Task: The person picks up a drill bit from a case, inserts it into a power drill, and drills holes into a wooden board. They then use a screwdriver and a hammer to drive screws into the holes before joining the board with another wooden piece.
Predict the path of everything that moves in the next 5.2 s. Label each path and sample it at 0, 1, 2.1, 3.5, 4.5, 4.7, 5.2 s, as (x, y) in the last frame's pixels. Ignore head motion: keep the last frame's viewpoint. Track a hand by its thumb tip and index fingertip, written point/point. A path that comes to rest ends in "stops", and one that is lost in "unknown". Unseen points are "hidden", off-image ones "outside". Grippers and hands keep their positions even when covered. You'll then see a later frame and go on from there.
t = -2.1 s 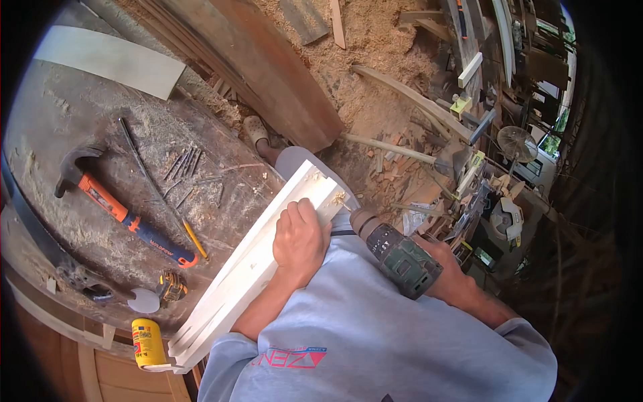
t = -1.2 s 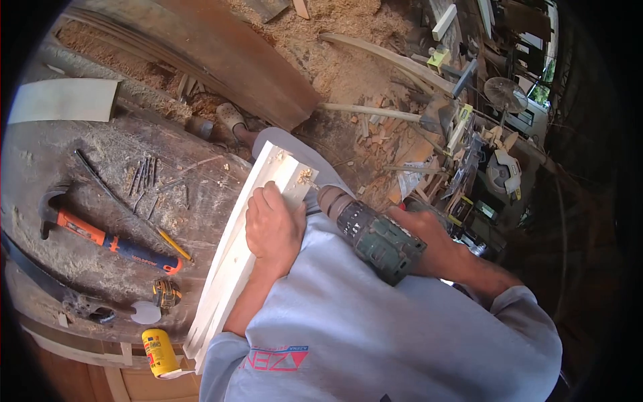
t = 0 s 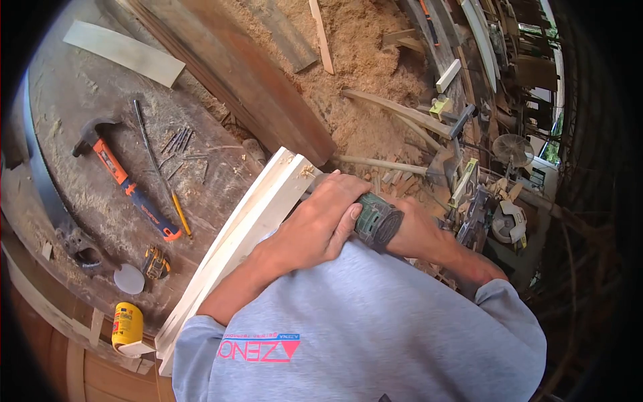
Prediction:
green cordless drill: (374, 219) (374, 213) (390, 249) (195, 207) (200, 201) (231, 204) (390, 218)
bundle of pale wooden boards: (237, 246) (237, 246) (237, 246) (237, 246) (237, 246) (237, 246) (224, 273)
left hand: (355, 207)/(366, 183) (364, 197)/(371, 185) (374, 260)/(407, 216) (211, 227)/(188, 168) (152, 174)/(157, 134) (156, 166)/(182, 115) (299, 194)/(267, 166)
right hand: (370, 226)/(374, 208) (373, 226)/(373, 205) (389, 250)/(391, 221) (228, 235)/(206, 165) (255, 245)/(209, 187) (217, 223)/(215, 157) (387, 242)/(384, 227)

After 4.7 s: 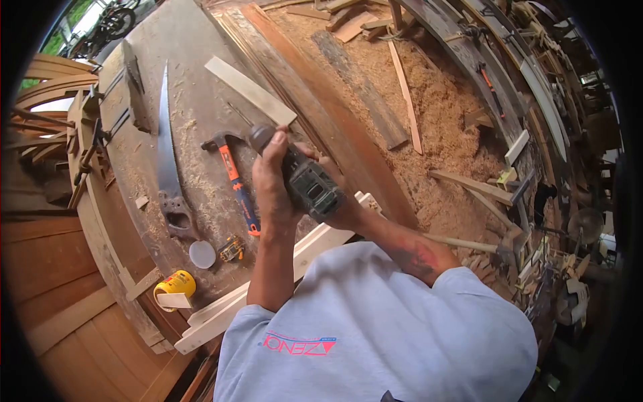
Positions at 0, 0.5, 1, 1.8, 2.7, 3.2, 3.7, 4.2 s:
green cordless drill: (306, 181) (430, 247) (423, 253) (412, 238) (408, 237) (408, 235) (405, 234) (475, 208)
left hand: (278, 132)/(293, 125) (362, 225)/(342, 197) (359, 233)/(346, 217) (357, 233)/(348, 218) (358, 234)/(347, 219) (360, 235)/(348, 218) (357, 233)/(347, 219) (368, 231)/(349, 213)
right hand: (295, 203)/(305, 157) (423, 266)/(423, 254) (415, 269)/(416, 248) (409, 249)/(410, 229) (404, 248)/(405, 228) (402, 244)/(402, 229) (401, 249)/(402, 231) (447, 230)/(451, 227)

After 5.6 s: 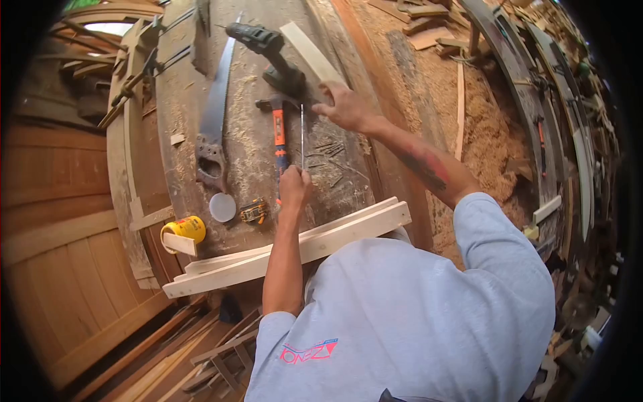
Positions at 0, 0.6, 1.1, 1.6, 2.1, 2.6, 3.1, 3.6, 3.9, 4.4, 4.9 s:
long thin metal rod: (302, 139) (421, 240) (417, 237) (412, 220) (410, 222) (405, 207) (402, 199) (407, 213) (402, 210) (403, 202) (406, 212)
bundle of pale wooden boards: (296, 249) (295, 248) (296, 248) (299, 250) (302, 257) (305, 263) (306, 264) (303, 260) (309, 270) (304, 258) (297, 250)
left hand: (304, 170)/(299, 170) (398, 217)/(393, 192) (400, 229)/(391, 210) (396, 228)/(393, 205) (386, 236)/(376, 222) (386, 231)/(378, 217) (385, 229)/(381, 212) (384, 226)/(389, 209) (383, 238)/(378, 219) (392, 224)/(382, 206) (402, 224)/(410, 209)
right hand: (313, 106)/(321, 83) (434, 267)/(434, 250) (428, 259)/(425, 242) (419, 227)/(422, 231) (426, 242)/(433, 243) (418, 219)/(428, 227) (419, 210)/(426, 214) (422, 227)/(424, 224) (418, 216)/(419, 218) (417, 211)/(421, 213) (407, 217)/(418, 219)

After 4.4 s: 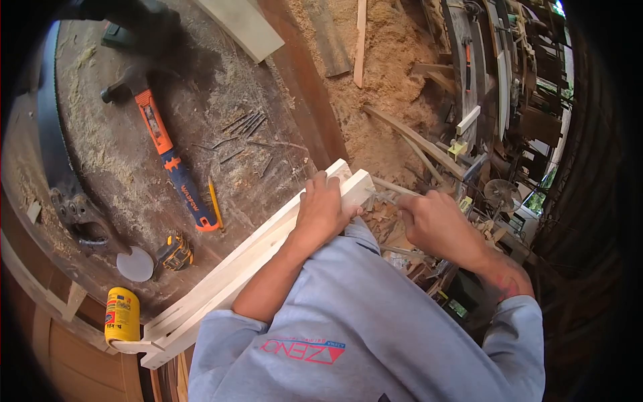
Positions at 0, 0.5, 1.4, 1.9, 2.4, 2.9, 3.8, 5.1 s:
orange and blue claw hammer: (167, 153) (167, 153) (173, 166) (478, 244) (474, 253) (442, 240) (437, 243) (459, 191)
long thin metal rod: (387, 200) (389, 207) (399, 193) (384, 193) hidden hidden hidden (385, 199)
bundle of pale wooden boards: (253, 259) (253, 267) (227, 293) (264, 294) (286, 318) (275, 315) (260, 318) (258, 282)
left hand: (359, 208)/(334, 181) (370, 203)/(375, 184) (384, 197)/(374, 196) (377, 194)/(373, 188) (366, 190)/(371, 186) (367, 187)/(373, 181) (362, 195)/(371, 183) (339, 233)/(324, 198)
right hand: (410, 212)/(410, 209) (395, 217)/(402, 211) (141, 170)/(152, 168) (471, 258)/(481, 252) (473, 266)/(482, 256) (446, 253)/(453, 242) (437, 258)/(443, 247) (454, 194)/(456, 174)

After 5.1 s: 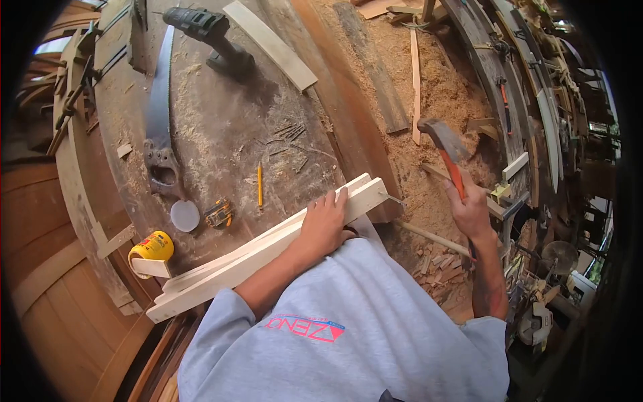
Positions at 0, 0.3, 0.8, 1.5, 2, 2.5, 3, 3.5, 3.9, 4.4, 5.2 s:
orange and blue claw hammer: (457, 181) (317, 133) (252, 135) stops
long thin metal rod: (395, 200) (394, 196) (406, 204) (408, 144) (403, 140) (406, 135) (399, 127) hidden hidden hidden hidden
bundle of pale wooden boards: (271, 249) (269, 252) (286, 245) (326, 219) (324, 225) (322, 222) (331, 209) (568, 124) hidden hidden (578, 70)
left hand: (352, 227)/(340, 191) (283, 258)/(274, 235) (297, 258)/(283, 241) (349, 218)/(349, 213) (293, 273)/(259, 255) (279, 300)/(260, 267) (279, 298)/(265, 276) (346, 273)/(309, 240) (352, 231)/(331, 167) unknown
right hand: (449, 181)/(451, 164) (320, 138)/(302, 130) (339, 111)/(333, 93) (418, 165)/(399, 155) (377, 149)/(370, 151) (382, 150)/(374, 149) (385, 149)/(374, 148) unknown

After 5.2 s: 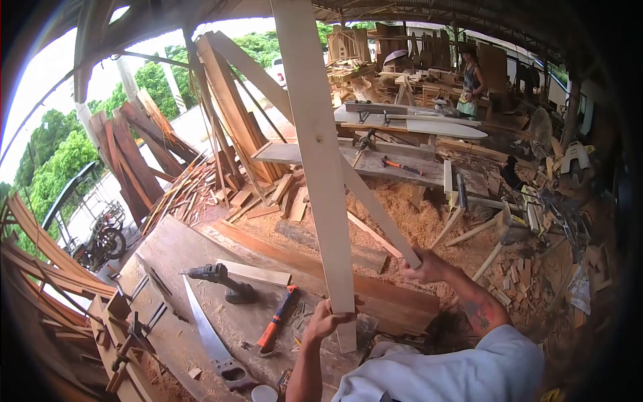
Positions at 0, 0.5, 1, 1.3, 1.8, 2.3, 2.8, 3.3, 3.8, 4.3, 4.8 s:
long thin metal rod: hidden hidden outside outside (487, 13) hidden hidden hidden hidden hidden hidden
bundle of pale wooden boards: (320, 141) (363, 139) (403, 147) (430, 155) (438, 162) (402, 139) (402, 167) (397, 211) (392, 207) (389, 205) (379, 178)
left hand: (354, 314)/(359, 298) (362, 316)/(365, 305) (376, 321)/(370, 305) (381, 322)/(373, 308) (389, 315)/(377, 302) (374, 310)/(365, 299) (374, 315)/(364, 302) (370, 319)/(364, 301) (366, 325)/(360, 310) (365, 324)/(360, 309) (363, 319)/(352, 304)
right hand: (405, 273)/(406, 257) (482, 200)/(483, 184) (385, 287)/(363, 290) (386, 294)/(368, 298) (394, 289)/(385, 285) (500, 218)/(494, 220) (509, 211)/(500, 211) (496, 235)/(481, 237) (472, 244)/(457, 242) (442, 261)/(417, 261) (377, 293)/(354, 294)

